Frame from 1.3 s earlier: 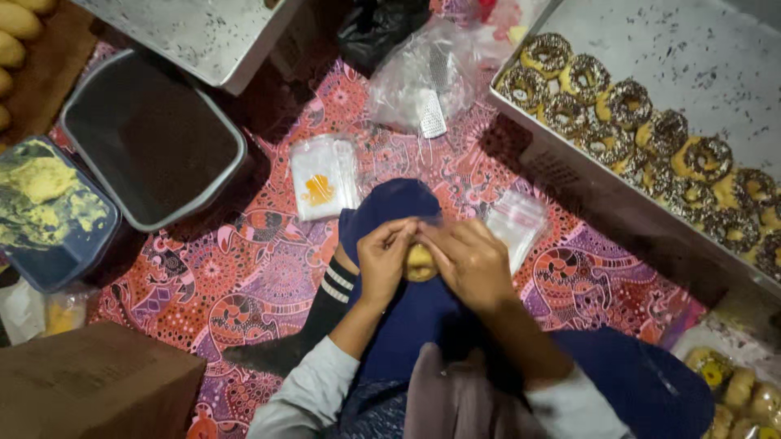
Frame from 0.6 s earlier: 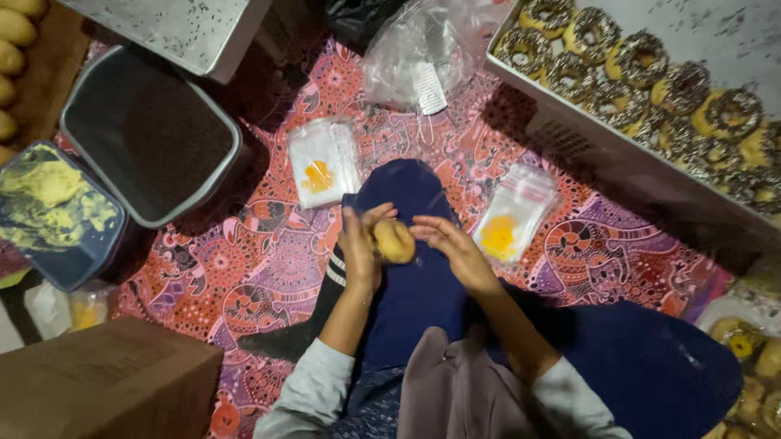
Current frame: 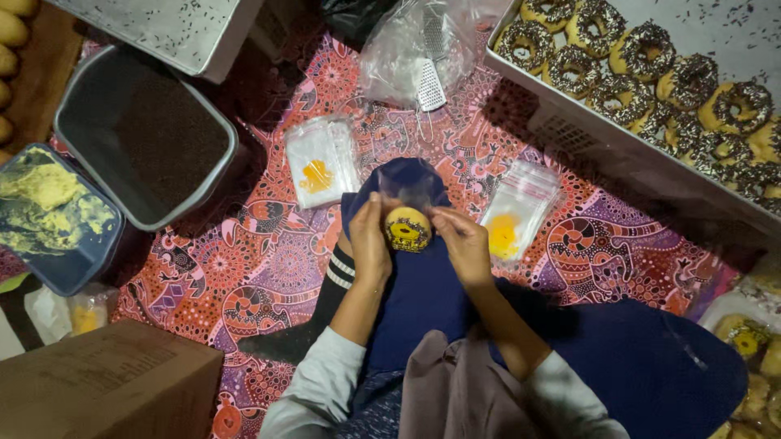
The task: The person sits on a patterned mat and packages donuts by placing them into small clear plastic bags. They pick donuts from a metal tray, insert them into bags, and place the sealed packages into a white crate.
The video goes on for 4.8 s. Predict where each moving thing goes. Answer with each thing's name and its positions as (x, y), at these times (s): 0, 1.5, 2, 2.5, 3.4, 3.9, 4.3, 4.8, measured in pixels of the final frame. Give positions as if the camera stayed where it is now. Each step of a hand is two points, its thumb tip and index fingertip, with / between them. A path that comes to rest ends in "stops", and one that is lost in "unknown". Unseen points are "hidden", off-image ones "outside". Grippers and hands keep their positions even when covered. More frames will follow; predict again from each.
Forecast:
donut in clear bag: (408, 228) (594, 255) stops
chocolate sprinkle donut: hidden outside outside outside (455, 239) (432, 254) (438, 261) (447, 249)
clear bag with yellow logo: (517, 212) (573, 183) (659, 176) (620, 153) (461, 233) (432, 251) (442, 262) (456, 244)
left hand: (373, 197)/(398, 203) (546, 173)/(548, 153) (641, 154)/(635, 134) (577, 121)/(613, 129) (442, 221)/(446, 212) (419, 231)/(424, 222) (397, 228)/(392, 207) (430, 224)/(436, 226)
right hand: (438, 220)/(433, 211) (575, 206)/(590, 187) (672, 213)/(672, 189) outside (491, 228)/(488, 220) (441, 215)/(433, 183) (451, 254)/(440, 231) (476, 229)/(473, 225)

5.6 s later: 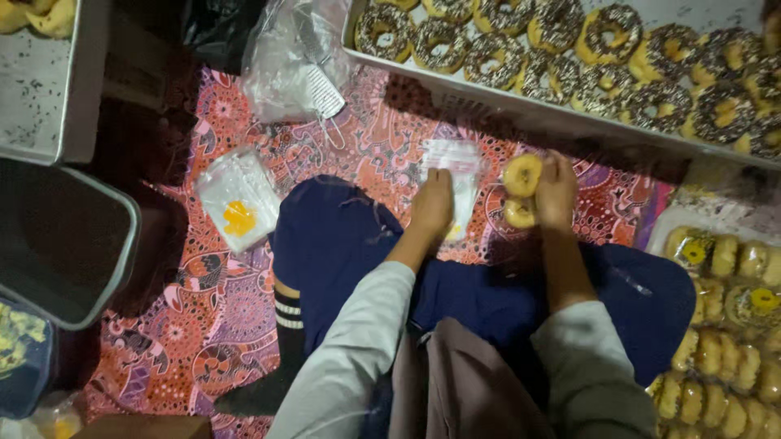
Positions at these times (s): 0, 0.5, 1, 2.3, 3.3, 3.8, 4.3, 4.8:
chocolate sprinkle donut: (524, 174) (540, 163) stops
chocolate sprinkle donut: (555, 24) (555, 24) (555, 24) (388, 177) (319, 242) (344, 267) (368, 222) (541, 154)
clear bag with yellow logo: (522, 174) (536, 163) stops
clear bag with yellow logo: (450, 180) (462, 187) (442, 164) (375, 166) (323, 231) (344, 260) (371, 222) (537, 154)
left hand: (448, 194)/(448, 183) (438, 163)/(427, 142) (423, 143)/(414, 128) (390, 219)/(376, 186) (294, 227)/(298, 210) (297, 243)/(315, 235) (347, 239)/(346, 244) (457, 194)/(458, 186)
right hand: (535, 173)/(552, 159) (471, 175)/(474, 165) (475, 174)/(469, 155) (403, 203)/(401, 148) (358, 218)/(353, 185) (355, 240)/(348, 237) (403, 224)/(403, 221) (528, 171)/(547, 154)

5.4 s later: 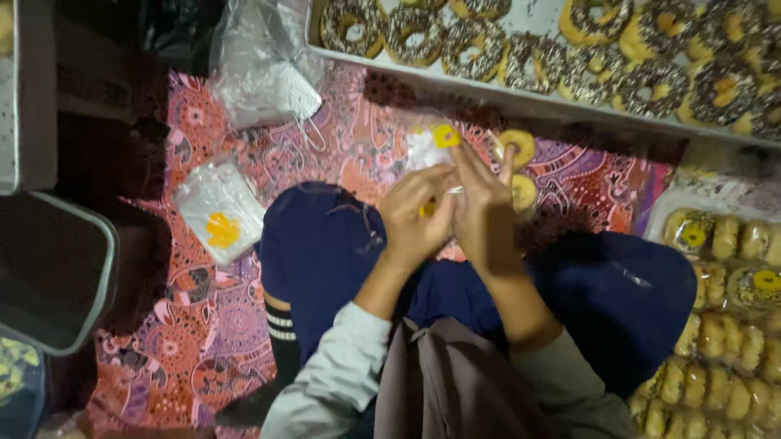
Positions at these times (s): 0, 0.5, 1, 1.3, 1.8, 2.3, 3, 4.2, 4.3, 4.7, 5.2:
chocolate sprinkle donut: (596, 18) (604, 22) (418, 147) (411, 126) (364, 153) (313, 326) (291, 335) (303, 324) (309, 319) (277, 282) (469, 196)
clear bag with yellow logo: (439, 165) (380, 131) (379, 120) (401, 97) (369, 135) (328, 292) (319, 291) (318, 289) (322, 286) (293, 257) (469, 191)
left hand: (446, 187)/(441, 173) (345, 110)/(366, 108) (337, 121)/(355, 92) (433, 168)/(394, 135) (381, 178)/(357, 143) (327, 289)/(323, 279) (304, 269)/(308, 253) (269, 274)/(277, 272) (269, 275)/(274, 268) (257, 285)/(263, 288) (430, 216)/(424, 204)
right hand: (452, 185)/(453, 153) (564, 41)/(647, 3) (422, 181)/(436, 126) (417, 151)/(431, 98) (378, 173)/(381, 126) (333, 283)/(335, 274) (308, 290)/(293, 277) (342, 247)/(343, 263) (342, 246)/(342, 260) (325, 248)/(334, 254) (467, 198)/(475, 179)

